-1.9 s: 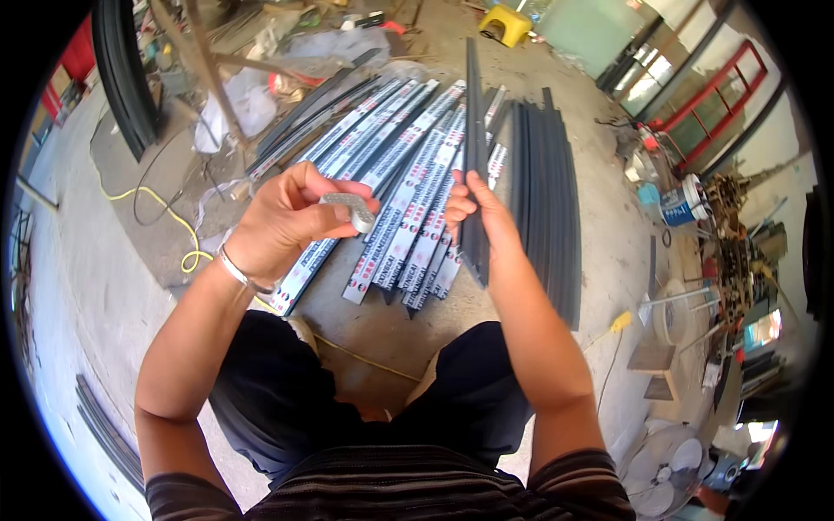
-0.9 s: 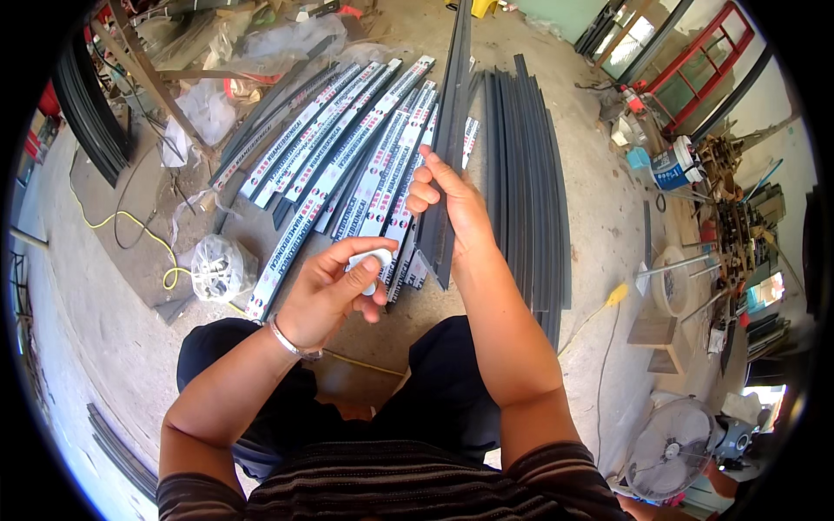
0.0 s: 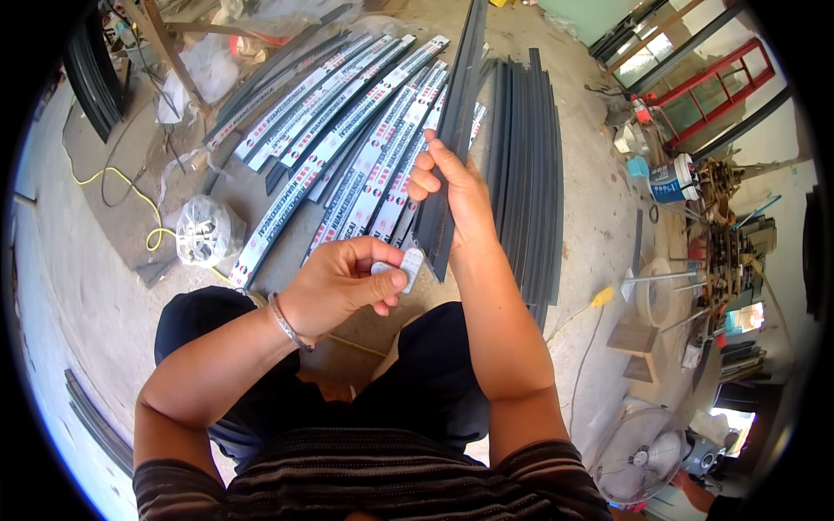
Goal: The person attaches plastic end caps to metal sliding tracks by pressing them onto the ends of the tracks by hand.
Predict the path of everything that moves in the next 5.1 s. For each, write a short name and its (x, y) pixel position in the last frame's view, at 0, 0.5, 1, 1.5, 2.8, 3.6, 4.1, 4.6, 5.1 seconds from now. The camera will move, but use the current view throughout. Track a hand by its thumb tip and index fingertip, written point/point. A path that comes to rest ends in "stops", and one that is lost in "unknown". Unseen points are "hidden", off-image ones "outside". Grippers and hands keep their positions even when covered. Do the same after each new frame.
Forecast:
dark grey metal track with printed film: (460, 115) (452, 118) (441, 118) (462, 115) (466, 106) (480, 104) (479, 105) (465, 103) (455, 114)
grey plastic end cap: (404, 268) (398, 273) (398, 284) (395, 279) (386, 278) (393, 287) (395, 278) (386, 275) (376, 278)
left hand: (402, 273)/(406, 262) (401, 274)/(399, 270) (399, 286)/(396, 282) (402, 282)/(396, 297) (389, 290)/(381, 288) (391, 295)/(389, 289) (397, 284)/(397, 287) (392, 280)/(389, 292) (385, 281)/(379, 287)
right hand: (437, 137)/(430, 132) (431, 143)/(426, 138) (424, 150)/(416, 135) (437, 144)/(431, 133) (433, 144)/(431, 121) (465, 142)/(444, 117) (456, 142)/(440, 117) (436, 145)/(425, 122) (420, 153)/(416, 129)

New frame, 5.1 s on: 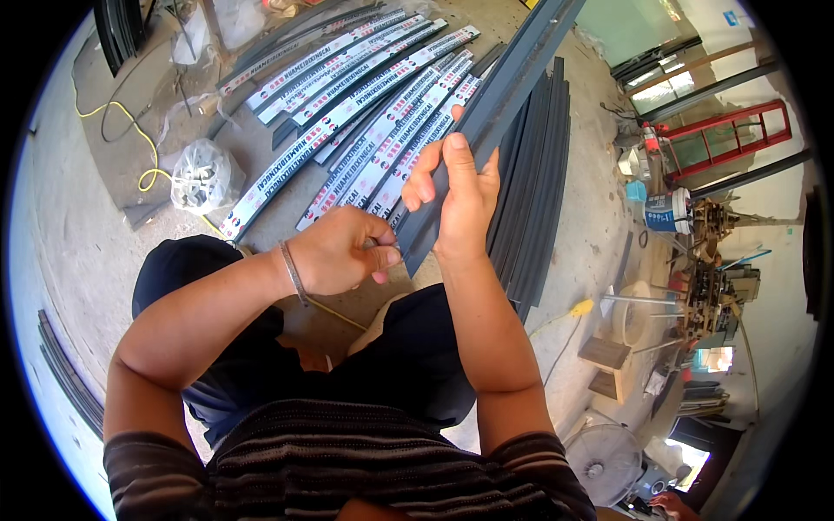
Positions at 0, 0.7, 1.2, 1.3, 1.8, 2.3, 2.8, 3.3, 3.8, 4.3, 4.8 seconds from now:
dark grey metal track with printed film: (502, 102) (483, 114) (500, 118) (498, 118) (496, 117) (493, 115) (508, 112) (503, 118) (496, 125) (500, 118) (504, 111)
grey plastic end cap: (388, 247) (406, 255) (400, 253) (398, 252) (388, 252) (384, 254) (389, 247) (405, 255) (404, 248) (405, 237) (398, 233)
left hand: (398, 251)/(389, 257) (402, 269)/(400, 244) (401, 268)/(396, 244) (401, 257)/(401, 249) (402, 245)/(392, 256) (406, 244)/(383, 271) (410, 264)/(396, 257) (407, 281)/(401, 246) (412, 275)/(401, 242) (416, 259)/(396, 227) (408, 252)/(391, 221)
right hand: (462, 131)/(459, 107) (456, 138)/(448, 131) (469, 139)/(468, 137) (465, 139)/(461, 132) (462, 138)/(461, 127) (456, 141)/(455, 128) (476, 131)/(474, 121) (474, 137)/(472, 132) (467, 142)/(465, 140) unknown

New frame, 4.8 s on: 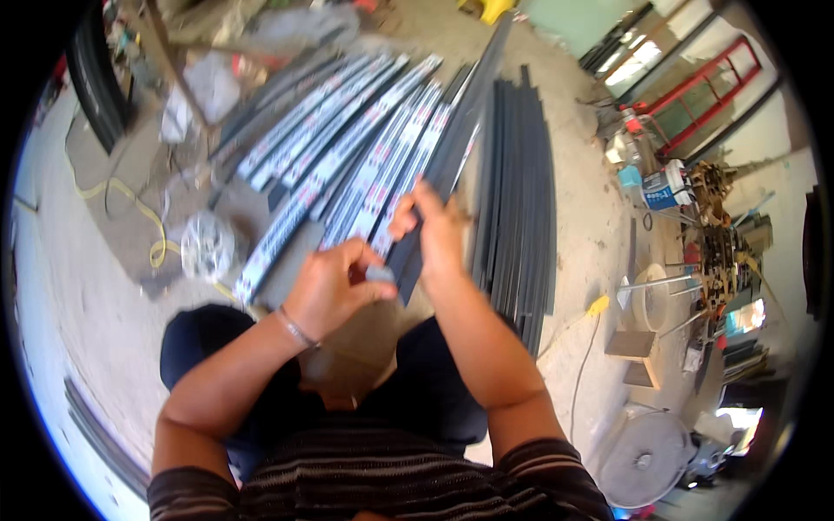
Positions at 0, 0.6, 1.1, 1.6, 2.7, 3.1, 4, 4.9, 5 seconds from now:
dark grey metal track with printed film: (456, 141) (476, 40) (293, 188) (519, 67) (514, 136) (524, 164) stops
grey plastic end cap: (380, 275) (150, 308) hidden hidden hidden hidden hidden hidden hidden
grey plastic end cap: hidden hidden hidden hidden (219, 216) (368, 261) (373, 270) (379, 282) (378, 282)
left hand: (392, 290)/(373, 265) (395, 136)/(374, 98) (83, 273)/(81, 256) unknown
right hand: (420, 180)/(419, 190) (332, 229)/(361, 186) (514, 180)/(561, 142) (499, 168)/(507, 170) (491, 137)/(480, 134) (515, 150)/(502, 150) (511, 146)/(501, 148) (517, 146)/(502, 143) (523, 146)/(508, 143)

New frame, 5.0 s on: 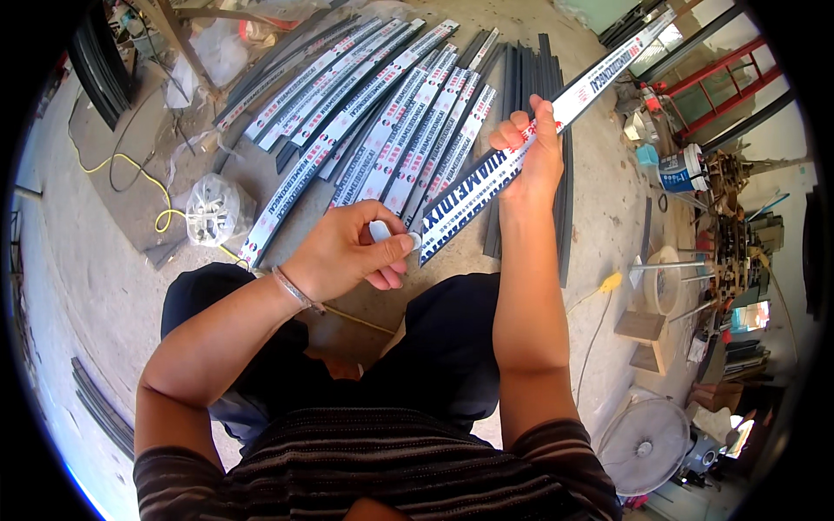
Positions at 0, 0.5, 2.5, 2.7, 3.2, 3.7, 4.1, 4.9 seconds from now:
dark grey metal track with printed film: (547, 120) (544, 119) (505, 121) (514, 123) (508, 123) (501, 117) (500, 119) (443, 108)
grey plastic end cap: (391, 236) (393, 252) (394, 290) (392, 276) (389, 266) (385, 267) (386, 256) (336, 254)
left hand: (410, 237)/(402, 242) (411, 256)/(405, 265) (388, 308)/(391, 278) (393, 298)/(389, 266) (399, 289)/(386, 253) (400, 287)/(382, 253) (400, 277)/(380, 246) (325, 235)/(307, 192)
right hand: (550, 102)/(533, 98) (551, 103)/(530, 91) (505, 106)/(486, 107) (514, 108)/(494, 108) (511, 107)/(492, 108) (494, 109)/(478, 110) (491, 114)/(475, 116) (400, 126)/(404, 135)

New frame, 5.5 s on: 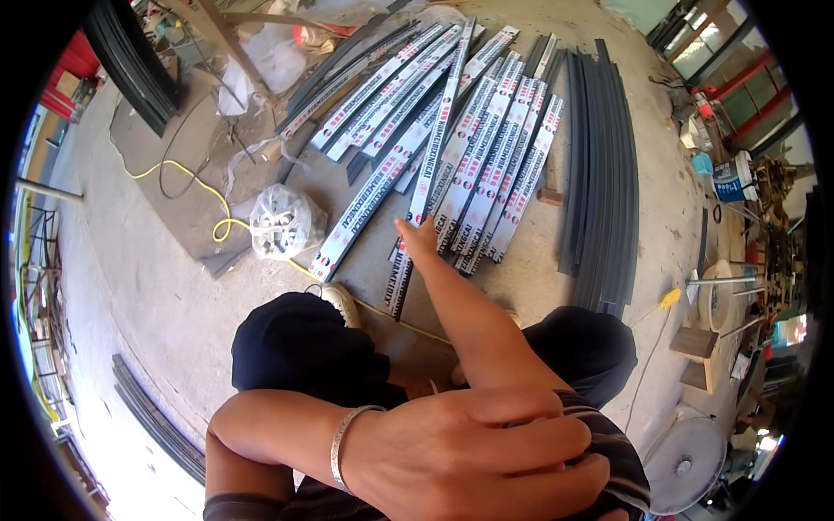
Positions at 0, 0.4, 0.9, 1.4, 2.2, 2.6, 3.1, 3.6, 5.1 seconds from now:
left hand: (569, 503)/outside (438, 466)/(451, 445) (226, 149)/(213, 116) (256, 138)/(260, 119) (226, 159)/(235, 137) (247, 159)/(252, 135) (273, 157)/(280, 142) (307, 162)/(317, 157) (327, 175)/(330, 173)
right hand: (400, 216)/(413, 215) (439, 218)/(443, 216) unknown

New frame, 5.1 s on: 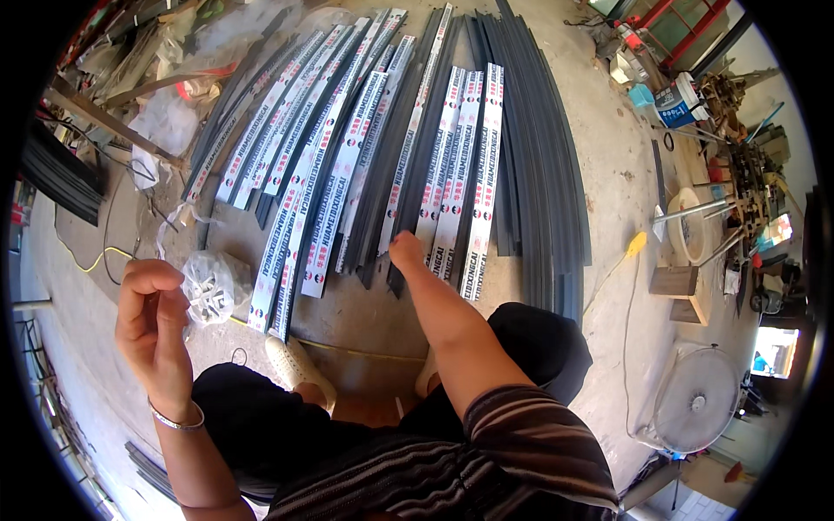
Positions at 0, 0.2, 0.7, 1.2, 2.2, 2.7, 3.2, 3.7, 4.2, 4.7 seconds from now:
dark grey metal track: (420, 163) (422, 173) (411, 179) (416, 143) (456, 95) (479, 104) (464, 102) (457, 104) (446, 121) (448, 125)
grey plastic end cap: hidden hidden hidden hidden (216, 245) (399, 318) (369, 296) (395, 305) (389, 307) (390, 312)
left hand: (170, 286)/(172, 284) (171, 287)/(173, 283) (156, 295)/(157, 293) (162, 294)/(169, 291) (196, 241)/(221, 232) (394, 319)/(397, 276) (381, 306)/(378, 269) (405, 310)/(401, 294) (403, 310)/(399, 301) (401, 314)/(394, 303)
right hand: (387, 241)/(396, 237) (389, 260)/(404, 257) (388, 269)/(406, 270) (417, 196)/(408, 207) (465, 109)/(428, 128) (462, 125)/(437, 138) (442, 135)/(426, 145) (429, 142)/(419, 150) (416, 159)/(416, 165) (418, 170)/(413, 172)

